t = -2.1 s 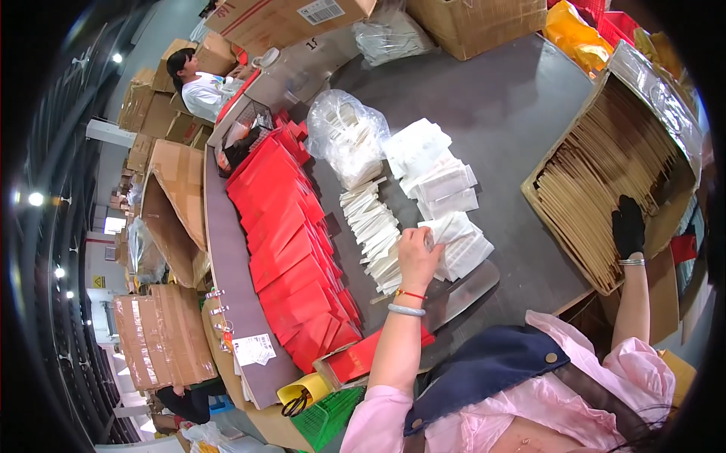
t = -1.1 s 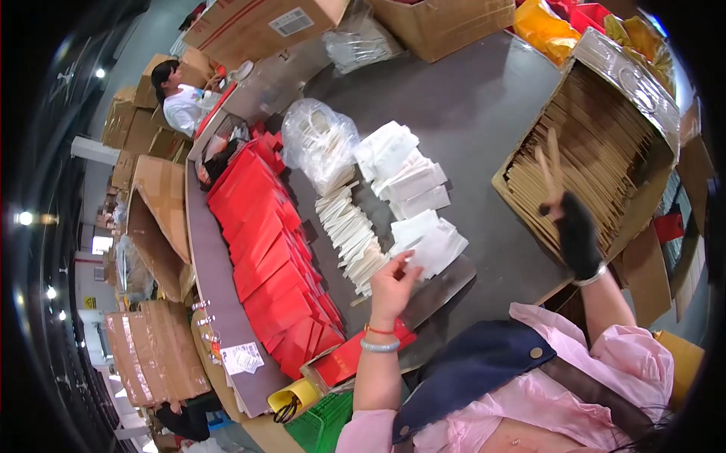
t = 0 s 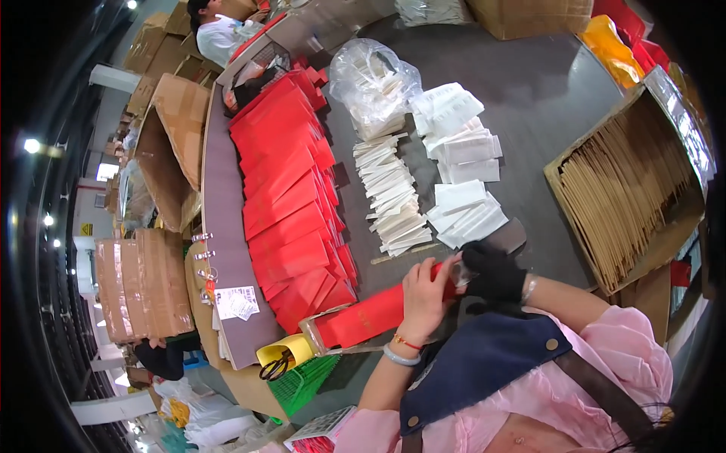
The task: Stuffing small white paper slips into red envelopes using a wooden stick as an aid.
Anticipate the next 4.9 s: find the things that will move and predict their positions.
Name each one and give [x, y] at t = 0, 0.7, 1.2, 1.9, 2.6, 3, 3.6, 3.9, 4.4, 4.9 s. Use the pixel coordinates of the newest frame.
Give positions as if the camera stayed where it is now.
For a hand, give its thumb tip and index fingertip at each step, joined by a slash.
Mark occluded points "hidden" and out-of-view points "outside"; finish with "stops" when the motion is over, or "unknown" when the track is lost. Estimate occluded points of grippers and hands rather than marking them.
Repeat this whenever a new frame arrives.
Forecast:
flat metal guide strip: [499, 241] [481, 264] [465, 280] [488, 268] [488, 268] [488, 268] [471, 264] [482, 259] [480, 269] [470, 279]
red paper envelope: [377, 314] [310, 274] [310, 274] [310, 274] [310, 274] [310, 274] [310, 274] hidden hidden hidden
red paper envelope: hidden [365, 317] [367, 315] [355, 323] [372, 315] [378, 313] [355, 307] [308, 274] stops
white folded paper slip: hidden hidden hidden [458, 197] [470, 274] [463, 281] hidden hidden hidden hidden
pair of wooden chopsticks: hidden hidden hidden hidden [492, 252] [464, 267] hidden hidden hidden hidden
left hand: [450, 292]/[451, 264] [434, 293]/[394, 273] [432, 293]/[396, 269] [445, 212]/[439, 205] [454, 292]/[446, 270] [452, 304]/[437, 271] [412, 294]/[420, 283] [411, 289]/[381, 265] [435, 294]/[393, 272] [410, 255]/[401, 244]
right hand: [463, 290]/[458, 263] [494, 285]/[490, 248] [457, 306]/[451, 273] [627, 216]/[629, 204] [526, 254]/[514, 242] [491, 262]/[489, 256] [491, 283]/[488, 246] [495, 277]/[496, 242] [491, 290]/[489, 254] [494, 265]/[493, 233]

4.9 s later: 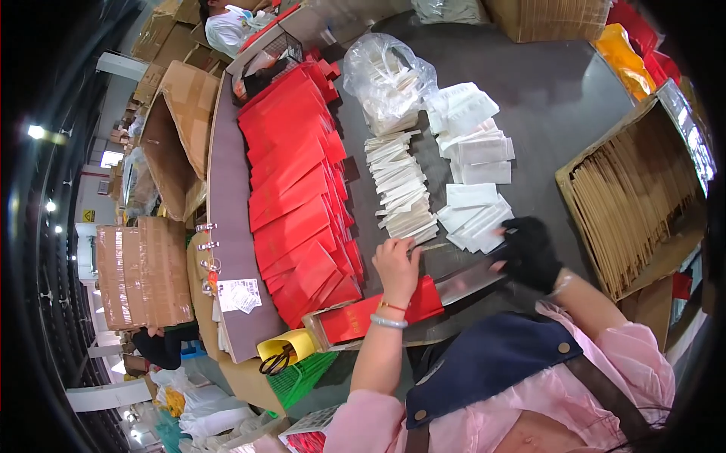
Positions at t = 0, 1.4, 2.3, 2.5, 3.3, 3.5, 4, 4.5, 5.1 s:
flat metal guide strip: [471, 280] [471, 280] [483, 263] [495, 249] [480, 277] stops
red paper envelope: [365, 317] [374, 313] [361, 300] [305, 257] stops
white folded paper slip: [471, 195] [471, 195] [471, 195] [471, 195] [471, 195] [471, 195] [474, 198] [475, 275] [465, 282]
thin white paper packet: hidden hidden hidden hidden [422, 237] [424, 240] [458, 198] [472, 277] hidden
left hand: [419, 253]/[410, 241] [449, 299]/[441, 276] [421, 291]/[426, 280] [388, 271]/[375, 251] [418, 258]/[405, 243] [414, 246]/[409, 244] [460, 208]/[457, 206] [460, 284]/[457, 280] [453, 308]/[442, 275]
right hand: [501, 267]/[502, 235] [523, 263]/[515, 253] [501, 281]/[500, 244] [513, 269]/[517, 232] [501, 269]/[502, 235] [614, 217]/[620, 200] [636, 232]/[638, 220] [626, 222]/[629, 210] [494, 276]/[490, 268]

